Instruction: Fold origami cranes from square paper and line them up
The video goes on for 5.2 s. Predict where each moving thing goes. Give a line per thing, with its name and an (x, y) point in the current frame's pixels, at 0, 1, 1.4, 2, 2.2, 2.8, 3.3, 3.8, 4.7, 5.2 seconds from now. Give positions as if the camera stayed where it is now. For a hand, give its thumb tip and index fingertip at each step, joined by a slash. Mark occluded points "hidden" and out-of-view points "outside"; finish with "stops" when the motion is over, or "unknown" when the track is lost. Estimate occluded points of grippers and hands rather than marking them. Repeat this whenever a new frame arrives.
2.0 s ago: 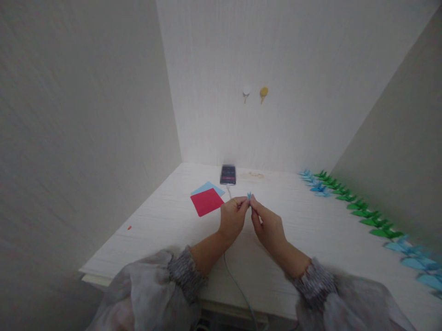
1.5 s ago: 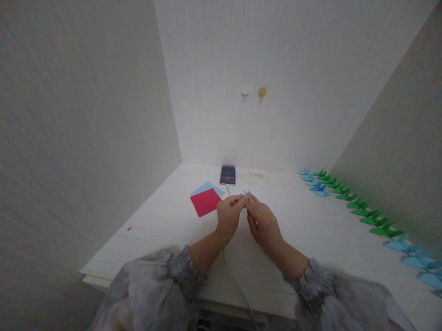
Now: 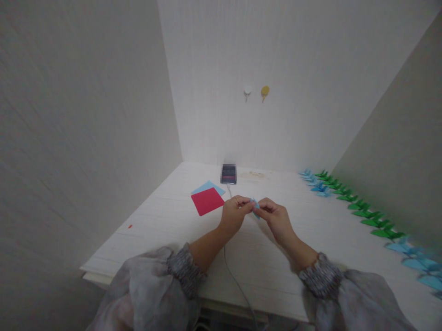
light blue origami crane: (255, 207) (256, 210) (256, 210) (257, 209) (256, 207) (254, 206) (256, 216) (257, 214) (255, 206) (255, 204)
left hand: (254, 203)/(253, 204) (254, 202)/(255, 206) (254, 203)/(254, 203) (257, 207)/(253, 196) (254, 204)/(248, 197) (257, 206)/(256, 205) (261, 212)/(258, 212) (261, 212)/(260, 213) (258, 207)/(250, 197) (258, 205)/(247, 195)
right hand: (255, 208)/(255, 210) (255, 209)/(253, 212) (254, 210)/(253, 213) (255, 210)/(255, 212) (254, 210)/(253, 209) (253, 211)/(252, 207) (260, 206)/(259, 210) (269, 199)/(264, 202) (257, 210)/(258, 210) (260, 206)/(258, 208)

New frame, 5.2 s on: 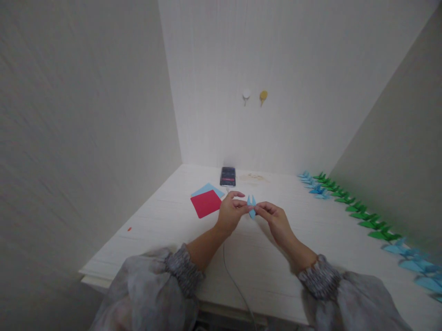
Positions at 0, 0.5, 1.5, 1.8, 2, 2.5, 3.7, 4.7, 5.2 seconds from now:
light blue origami crane: (251, 206) (257, 206) (252, 207) (254, 205) (253, 208) (255, 217) (255, 219) (251, 214) (250, 213)
left hand: (254, 207)/(243, 197) (253, 203)/(251, 199) (252, 205)/(245, 199) (254, 206)/(248, 197) (256, 208)/(256, 207) (256, 210)/(256, 216) (256, 212)/(257, 216) (257, 211)/(256, 208) (256, 210)/(254, 209)
right hand: (256, 207)/(254, 210) (261, 207)/(259, 209) (255, 211)/(255, 208) (257, 210)/(257, 207) (259, 210)/(257, 212) (261, 212)/(261, 209) (261, 214)/(260, 207) stops

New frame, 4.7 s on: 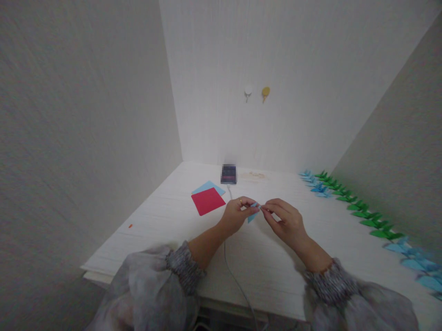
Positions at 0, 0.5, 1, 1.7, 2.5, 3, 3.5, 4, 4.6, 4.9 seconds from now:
left hand: (259, 209)/(258, 206) (258, 208)/(256, 207) (257, 207)/(256, 207) (256, 207)/(257, 208) (259, 212)/(256, 207) (260, 212)/(253, 202) (259, 208)/(251, 198) (256, 201)/(250, 198) (261, 205)/(261, 212) (258, 203)/(258, 209)
right hand: (266, 213)/(261, 210) (263, 214)/(259, 212) (261, 210)/(261, 211) (261, 209)/(263, 213) (260, 206)/(261, 211) (263, 205)/(260, 208) (266, 202)/(261, 201) (263, 205)/(262, 207) (263, 206)/(263, 207) (264, 208)/(262, 207)

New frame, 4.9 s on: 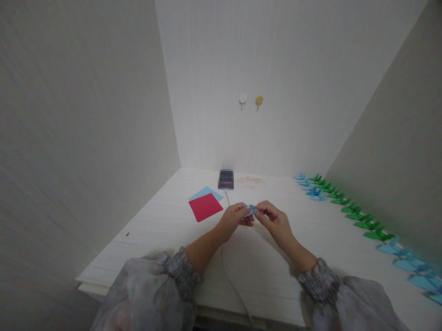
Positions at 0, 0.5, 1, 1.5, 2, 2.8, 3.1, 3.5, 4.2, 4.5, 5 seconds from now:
left hand: (252, 208)/(252, 214) (251, 216)/(247, 224) (250, 214)/(248, 222) (250, 214)/(248, 220) (249, 212)/(248, 222) (247, 211)/(245, 219) (247, 213)/(244, 218) (242, 201)/(251, 210) (247, 205)/(248, 207) (251, 210)/(252, 212) (253, 213)/(252, 215)
right hand: (257, 213)/(255, 212) (257, 212)/(258, 225) (261, 215)/(264, 225) (261, 214)/(262, 225) (264, 215)/(264, 224) (264, 214)/(265, 221) (265, 214)/(267, 222) (265, 215)/(265, 222) (262, 210)/(257, 201) (260, 215)/(252, 207) (259, 216)/(254, 215)

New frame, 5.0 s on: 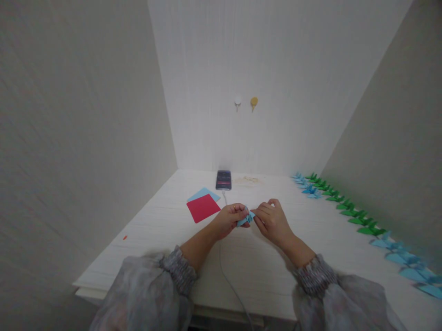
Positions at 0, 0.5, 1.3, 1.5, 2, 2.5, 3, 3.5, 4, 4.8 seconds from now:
light blue origami crane: (247, 218) (247, 215) (245, 216) (244, 214) (251, 209) (251, 213) (250, 215) (250, 214) (246, 212) (248, 207)
right hand: (254, 215)/(250, 215) (257, 212)/(254, 215) (256, 214)/(255, 217) (259, 213)/(257, 210) (256, 212)/(259, 219) (267, 206)/(261, 207) (255, 209)/(256, 218) (255, 208)/(256, 218) (259, 205)/(262, 214) (252, 214)/(254, 212)

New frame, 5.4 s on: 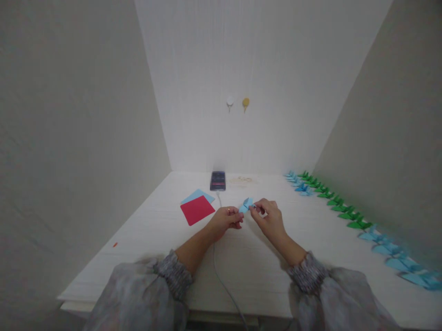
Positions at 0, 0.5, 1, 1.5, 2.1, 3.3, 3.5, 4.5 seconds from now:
light blue origami crane: (247, 205) (307, 199) (320, 197) (318, 197) (317, 197) (321, 199) stops
left hand: (245, 215)/(241, 218) (250, 214)/(252, 219) (255, 214)/(256, 219) (255, 215)/(256, 219) (256, 215)/(257, 219) (249, 214)/(245, 221) (244, 215)/(240, 222) (214, 211)/(214, 212)
right hand: (252, 208)/(253, 211) (312, 199)/(310, 201) (326, 199)/(324, 202) (325, 199)/(324, 201) (324, 198)/(324, 200) (243, 203)/(240, 202) (237, 212)/(235, 212) (236, 212)/(234, 213)

